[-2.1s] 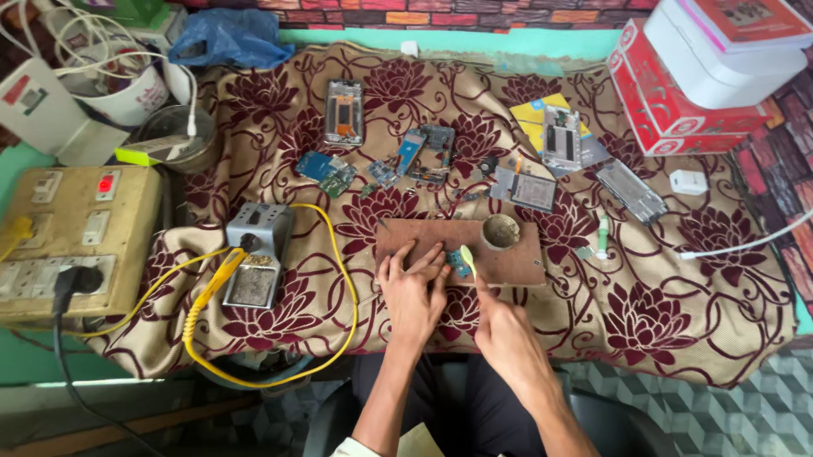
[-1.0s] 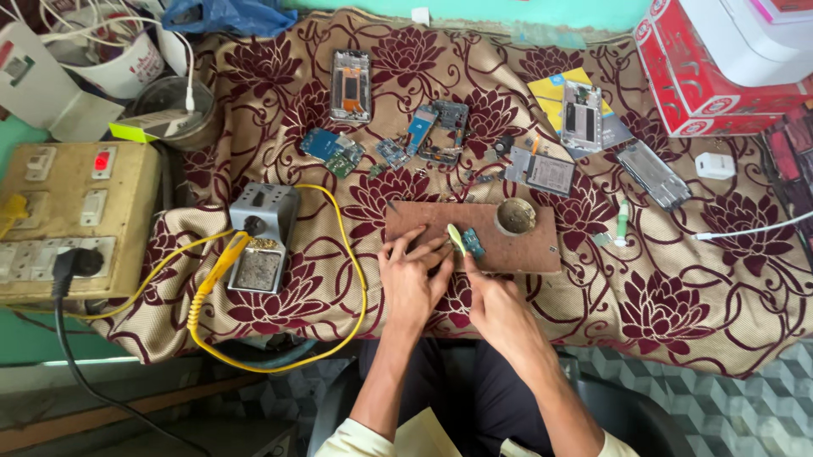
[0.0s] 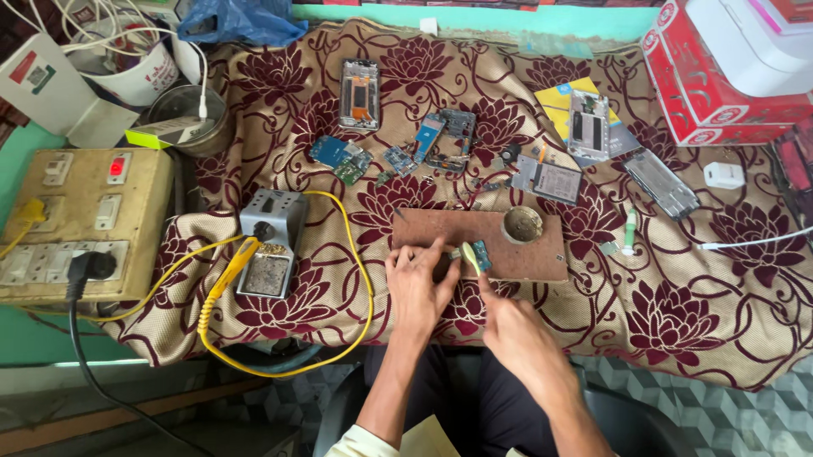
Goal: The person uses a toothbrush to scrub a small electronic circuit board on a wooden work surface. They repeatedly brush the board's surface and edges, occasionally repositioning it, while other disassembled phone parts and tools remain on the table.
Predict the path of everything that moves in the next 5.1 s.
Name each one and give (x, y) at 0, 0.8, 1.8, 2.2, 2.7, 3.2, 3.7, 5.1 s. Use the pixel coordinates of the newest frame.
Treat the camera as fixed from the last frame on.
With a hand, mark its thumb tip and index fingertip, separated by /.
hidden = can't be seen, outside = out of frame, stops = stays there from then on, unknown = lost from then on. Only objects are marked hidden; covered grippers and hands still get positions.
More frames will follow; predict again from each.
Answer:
yellow-green toothbrush: (479, 270) (485, 264) (482, 273) (470, 260) (482, 273) (503, 294) (540, 312) (471, 263)
small blue-green circuit board: (471, 255) (467, 252) (476, 254) (475, 253) (476, 254) (471, 252) (448, 255) (442, 251)
left hand: (457, 262)/(443, 237) (458, 262)/(449, 245) (460, 261)/(452, 244) (460, 261)/(451, 243) (461, 262)/(452, 244) (461, 267)/(447, 248) (439, 266)/(441, 250) (447, 265)/(443, 255)
right hand: (493, 316)/(485, 273) (497, 320)/(492, 271) (491, 319)/(489, 274) (481, 311)/(480, 266) (493, 318)/(491, 272) (514, 334)/(512, 295) (549, 348)/(546, 311) (489, 300)/(482, 282)

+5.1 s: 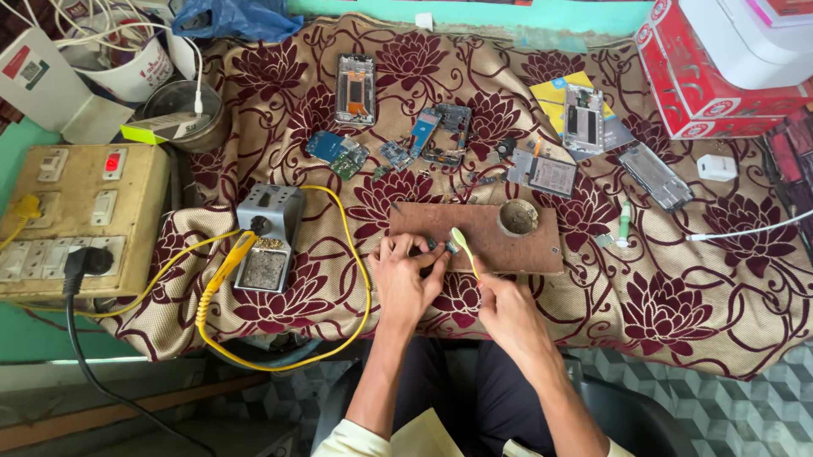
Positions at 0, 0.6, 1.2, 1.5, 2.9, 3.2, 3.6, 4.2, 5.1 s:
yellow-green toothbrush: (470, 256) (477, 257) (480, 269) (464, 249) (464, 257) (469, 259) (465, 245) (514, 255) (480, 260)
small blue-green circuit board: (441, 245) (440, 243) (444, 245) (444, 247) (447, 238) (445, 243) (443, 243) (459, 239) (444, 243)
right hand: (488, 294)/(482, 276) (496, 294)/(486, 270) (499, 304)/(487, 275) (484, 285)/(474, 252) (490, 294)/(475, 258) (493, 300)/(477, 265) (490, 286)/(480, 265) (519, 292)/(516, 267) (495, 279)/(484, 260)

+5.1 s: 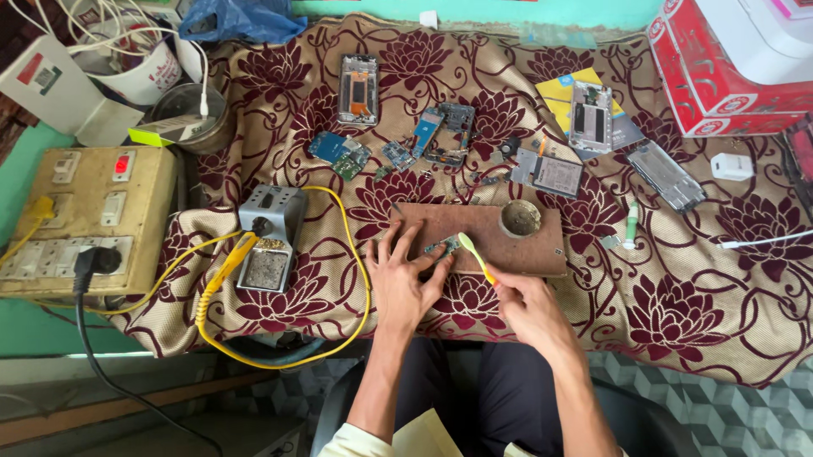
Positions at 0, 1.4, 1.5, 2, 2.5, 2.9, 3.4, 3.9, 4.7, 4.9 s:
yellow-green toothbrush: (481, 261) (479, 267) (483, 279) (475, 264) (467, 269) (470, 261) (467, 262) (465, 253) (468, 265) (469, 271)
right hand: (496, 281)/(485, 261) (494, 294)/(487, 271) (500, 305)/(490, 278) (486, 294)/(482, 275) (483, 308)/(476, 277) (487, 302)/(478, 270) (489, 305)/(478, 276) (486, 295)/(474, 258) (486, 308)/(479, 277) (483, 311)/(478, 275)

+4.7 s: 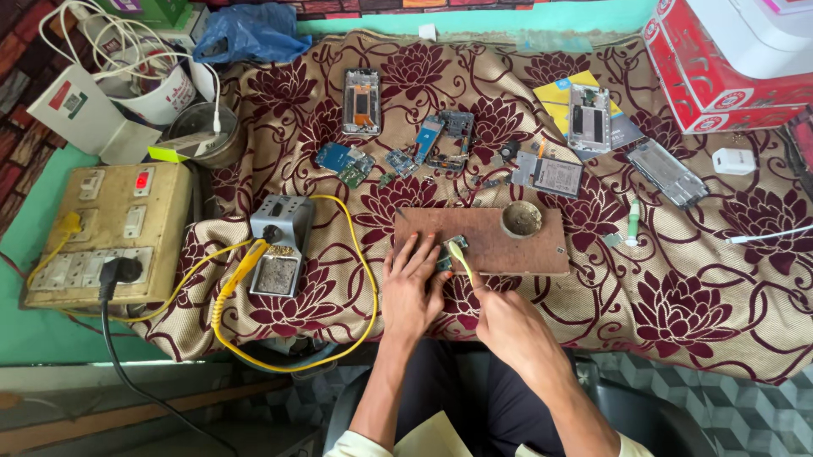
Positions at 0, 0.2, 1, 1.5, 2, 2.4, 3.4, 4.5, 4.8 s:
yellow-green toothbrush: (469, 269) (469, 275) (455, 258) (461, 261) (464, 266) (461, 269) (471, 250) (455, 251) (469, 264)
right hand: (486, 311)/(479, 281) (484, 314)/(478, 279) (471, 302)/(465, 259) (479, 308)/(472, 263) (485, 311)/(475, 268) (479, 312)/(474, 273) (488, 290)/(481, 255) (479, 289)/(467, 253) (494, 308)/(481, 269)

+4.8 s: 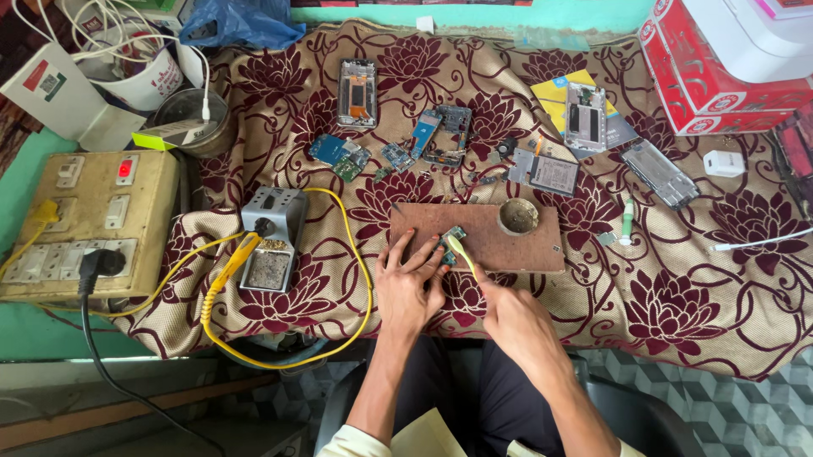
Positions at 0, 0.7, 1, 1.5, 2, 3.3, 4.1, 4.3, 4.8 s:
yellow-green toothbrush: (469, 260) (466, 254) (463, 253) (468, 253) (483, 254) (472, 256) (455, 252) (461, 245) (467, 249)
right hand: (494, 305)/(480, 266) (489, 292)/(474, 261) (491, 296)/(475, 257) (490, 292)/(477, 253) (503, 293)/(494, 271) (489, 287)/(478, 255) (486, 292)/(468, 260) (491, 291)/(474, 252) (493, 292)/(479, 273)

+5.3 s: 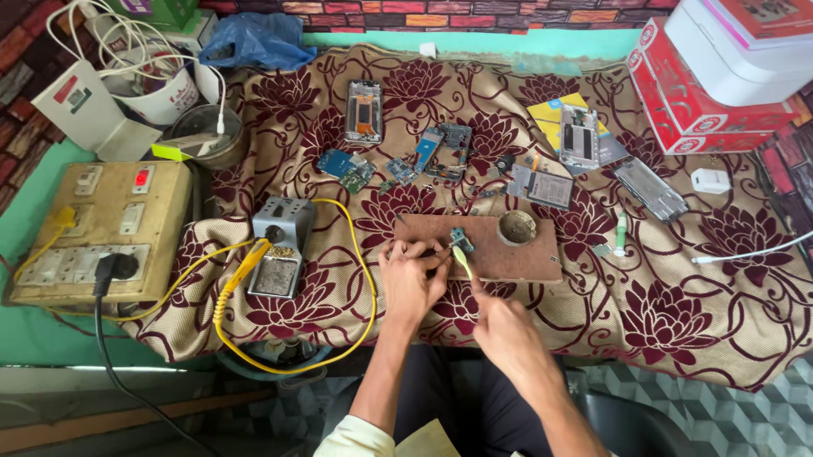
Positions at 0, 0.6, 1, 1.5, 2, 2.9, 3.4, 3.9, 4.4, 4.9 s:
yellow-green toothbrush: (470, 273) (475, 271) (471, 246) (478, 258) (471, 267) (477, 257) (473, 258) (468, 260) (472, 270) (486, 254)
small blue-green circuit board: (460, 244) (460, 242) (457, 243) (460, 248) (456, 250) (453, 249) (452, 234) (439, 220) (439, 226) (439, 229)
right hand: (485, 318)/(478, 275) (492, 314)/(483, 274) (485, 290)/(478, 250) (491, 310)/(484, 274) (489, 309)/(482, 269) (495, 296)/(483, 263) (505, 273)/(494, 263) (504, 282)/(493, 276) (497, 283)/(488, 275) (506, 287)/(501, 280)

